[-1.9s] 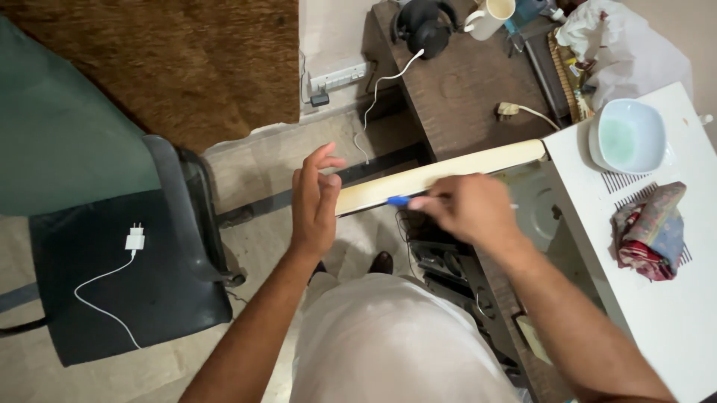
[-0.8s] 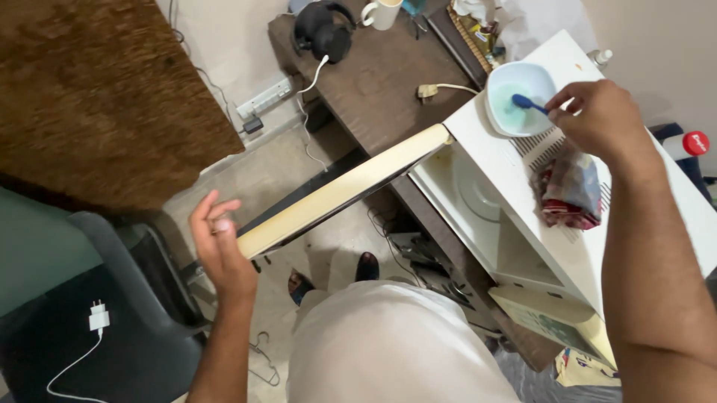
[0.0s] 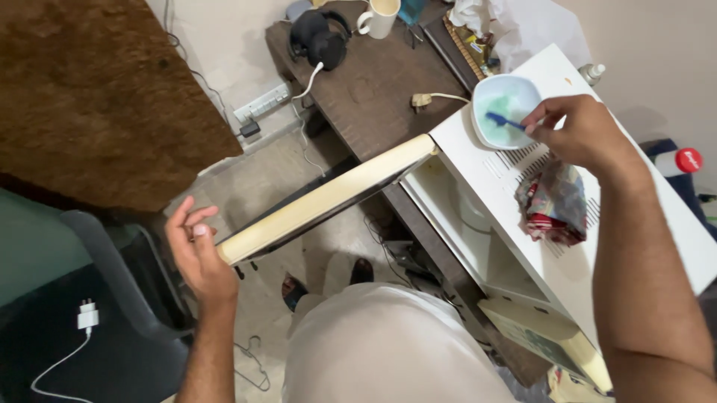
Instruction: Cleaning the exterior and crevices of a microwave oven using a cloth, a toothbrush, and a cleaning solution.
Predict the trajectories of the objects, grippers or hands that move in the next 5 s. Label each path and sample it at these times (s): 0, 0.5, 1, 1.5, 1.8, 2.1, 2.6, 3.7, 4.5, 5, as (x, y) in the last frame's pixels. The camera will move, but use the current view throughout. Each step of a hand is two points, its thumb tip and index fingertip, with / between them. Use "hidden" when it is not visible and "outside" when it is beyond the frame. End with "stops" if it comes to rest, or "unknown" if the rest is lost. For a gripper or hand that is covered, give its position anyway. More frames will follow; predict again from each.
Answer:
blue and white toothbrush: (533, 131) (543, 131) (527, 130) (525, 118) (533, 129) (549, 123) (368, 207) (298, 210) (272, 225) (287, 221)
left hand: (202, 225)/(189, 200) (205, 225)/(191, 199) (204, 225)/(193, 200) (191, 229)/(188, 204) (190, 227)/(188, 204) (188, 225)/(187, 202) (182, 220)/(189, 194) (182, 217)/(187, 193) (176, 219)/(185, 192) (173, 222)/(186, 193)
right hand: (532, 135)/(528, 129) (548, 136)/(545, 129) (525, 128)/(525, 122) (525, 114)/(524, 112) (527, 129)/(531, 123) (546, 127)/(550, 120) (365, 207)/(361, 207) (292, 215)/(287, 208) (261, 233)/(259, 225) (274, 232)/(272, 225)

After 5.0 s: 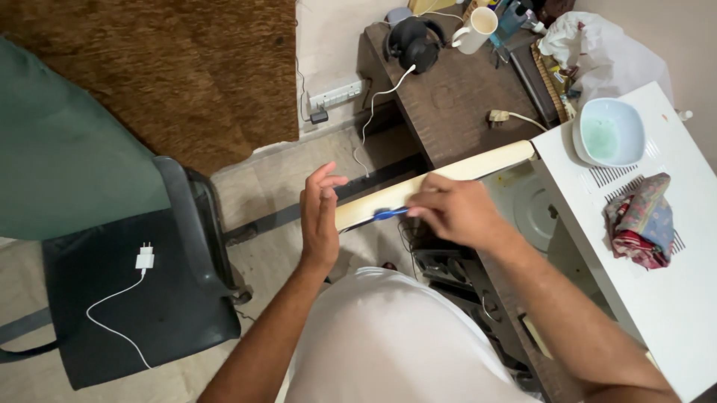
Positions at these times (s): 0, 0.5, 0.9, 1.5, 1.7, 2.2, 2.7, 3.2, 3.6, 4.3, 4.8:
blue and white toothbrush: (423, 208) (441, 201) (433, 208) (414, 237) (407, 241) (408, 227) (380, 230) (388, 231) (391, 228) (396, 233) (412, 228)
left hand: (329, 188)/(333, 166) (324, 191)/(331, 162) (328, 192)/(332, 165) (335, 237)/(328, 215) (332, 240)/(328, 218) (328, 245)/(323, 220) (331, 245)/(316, 217) (331, 247)/(315, 217) (331, 245)/(313, 213) (331, 245)/(314, 209) (330, 242)/(312, 206)
right hand: (409, 216)/(407, 210) (426, 208)/(426, 198) (417, 215)/(419, 207) (404, 234)/(408, 231) (400, 238)/(403, 231) (395, 232)/(403, 226) (370, 236)/(377, 229) (371, 237)/(374, 227) (380, 235)/(385, 228) (381, 233)/(387, 225) (403, 227)/(406, 221)

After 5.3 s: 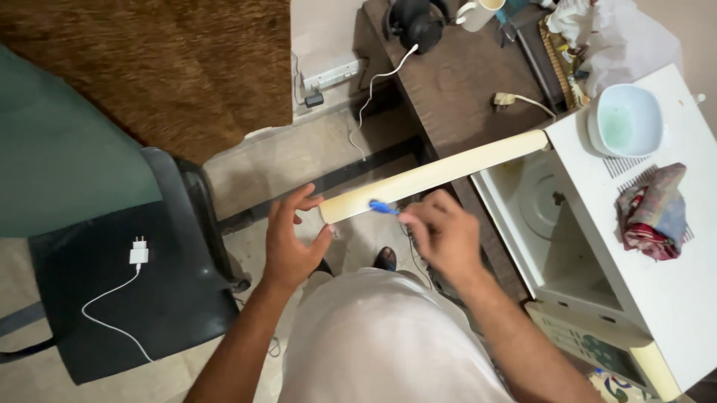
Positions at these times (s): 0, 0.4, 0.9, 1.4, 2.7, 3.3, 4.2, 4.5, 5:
blue and white toothbrush: (412, 218) (444, 213) (519, 192) (518, 191) (519, 191) (513, 198) (513, 197) (515, 196) (526, 199)
left hand: (330, 228)/(310, 186) (333, 233)/(318, 190) (347, 216)/(321, 189) (346, 212)/(318, 191) (351, 206)/(330, 190) (358, 205)/(335, 186) (363, 206)/(339, 189) (360, 207)/(336, 186) (355, 207)/(335, 187)
right hand: (409, 214)/(411, 212) (434, 209)/(439, 204) (515, 186)/(521, 185) (512, 188)/(516, 185) (521, 189)/(510, 198) (516, 195)/(507, 201) (516, 194)/(510, 201) (519, 193)/(516, 201) (528, 193)/(527, 201)

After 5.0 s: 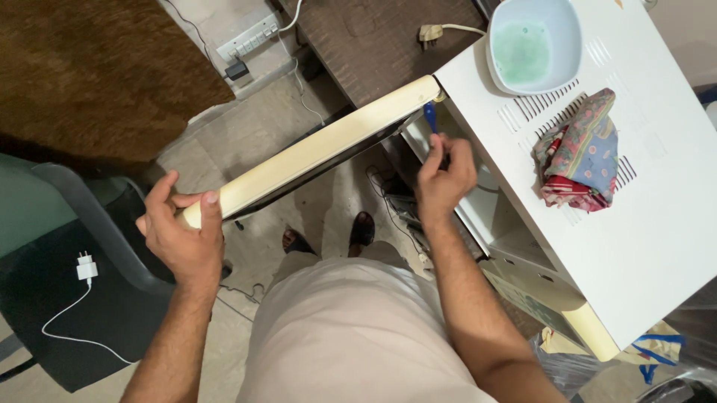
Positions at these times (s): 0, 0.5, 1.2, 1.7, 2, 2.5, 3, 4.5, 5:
blue and white toothbrush: (437, 143) (438, 144) (447, 144) (433, 140) (398, 151) (589, 56) (544, 47) (583, 21) (583, 21)
red and blue patterned cloth: (578, 153) (578, 153) (578, 153) (578, 153) (578, 153) (578, 153) (578, 153) (348, 206) (346, 219)
left hand: (215, 194)/(174, 176) (218, 193)/(174, 176) (220, 192)/(177, 174) (219, 192)/(178, 173) (221, 191)/(179, 173) (203, 192)/(163, 171) (196, 193)/(157, 172) (362, 216)/(356, 203) (322, 187)/(326, 159)
right hand: (437, 135)/(441, 146) (439, 137)/(443, 144) (445, 137)/(446, 148) (437, 132)/(439, 145) (406, 146)/(407, 149) (598, 68)/(594, 55) (552, 63)/(540, 35) (396, 184)/(389, 149) (385, 241)/(378, 233)

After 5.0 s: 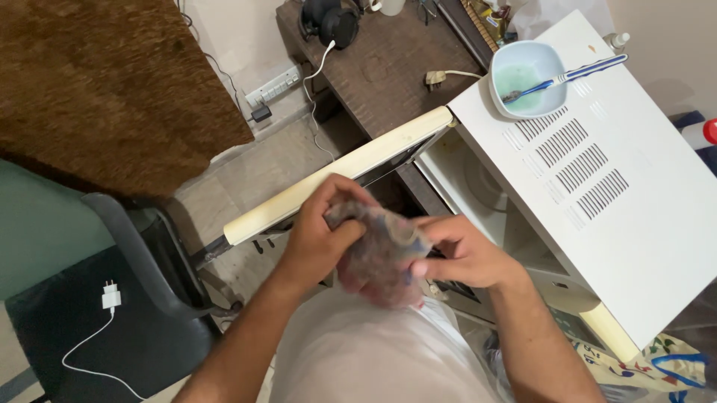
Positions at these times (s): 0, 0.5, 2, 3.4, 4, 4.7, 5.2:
red and blue patterned cloth: (381, 253) (409, 227) (416, 126) (267, 192) (282, 193) (253, 210) (266, 213)
left hand: (358, 224)/(362, 199) (392, 240)/(384, 225) (197, 209)/(247, 207) (174, 217)/(205, 173) (155, 228)/(183, 171) (126, 232)/(167, 172) (130, 229)/(169, 170)
right hand: (416, 272)/(408, 265) (428, 218)/(439, 198) (377, 119)/(372, 110) (217, 213)/(208, 192) (233, 207)/(228, 188) (207, 244)/(196, 216) (241, 251)/(216, 240)

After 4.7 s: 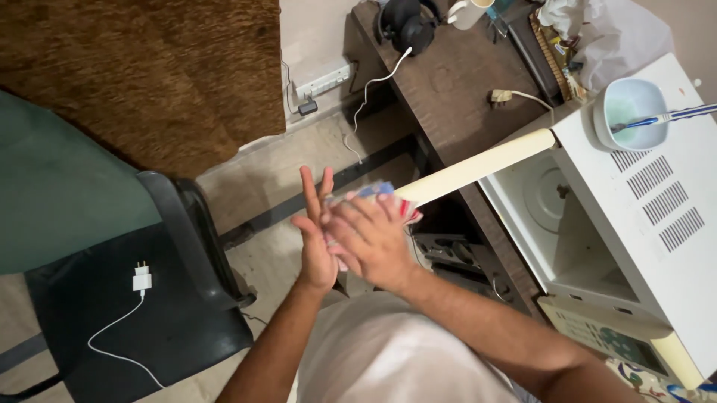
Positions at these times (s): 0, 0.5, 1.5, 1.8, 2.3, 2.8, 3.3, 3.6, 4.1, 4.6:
red and blue patterned cloth: (372, 215) (376, 220) (431, 206) (393, 242) (414, 267) (410, 275) (403, 273) (416, 248) (391, 245) (391, 244)
left hand: (289, 222)/(305, 168) (296, 220)/(309, 167) (319, 218)/(311, 166) (340, 216)/(336, 179) (394, 253)/(381, 231) (395, 280)/(405, 249) (377, 264)/(388, 242) (356, 234)/(357, 205) (368, 236)/(367, 200) (365, 229)/(364, 199)
right hand: (340, 243)/(339, 215) (365, 254)/(350, 240) (415, 239)/(396, 214) (390, 240)/(386, 227) (438, 242)/(421, 233) (435, 251)/(420, 247) (400, 261)/(400, 234) (416, 227)/(423, 214) (391, 216)/(398, 206) (399, 211)/(404, 211)

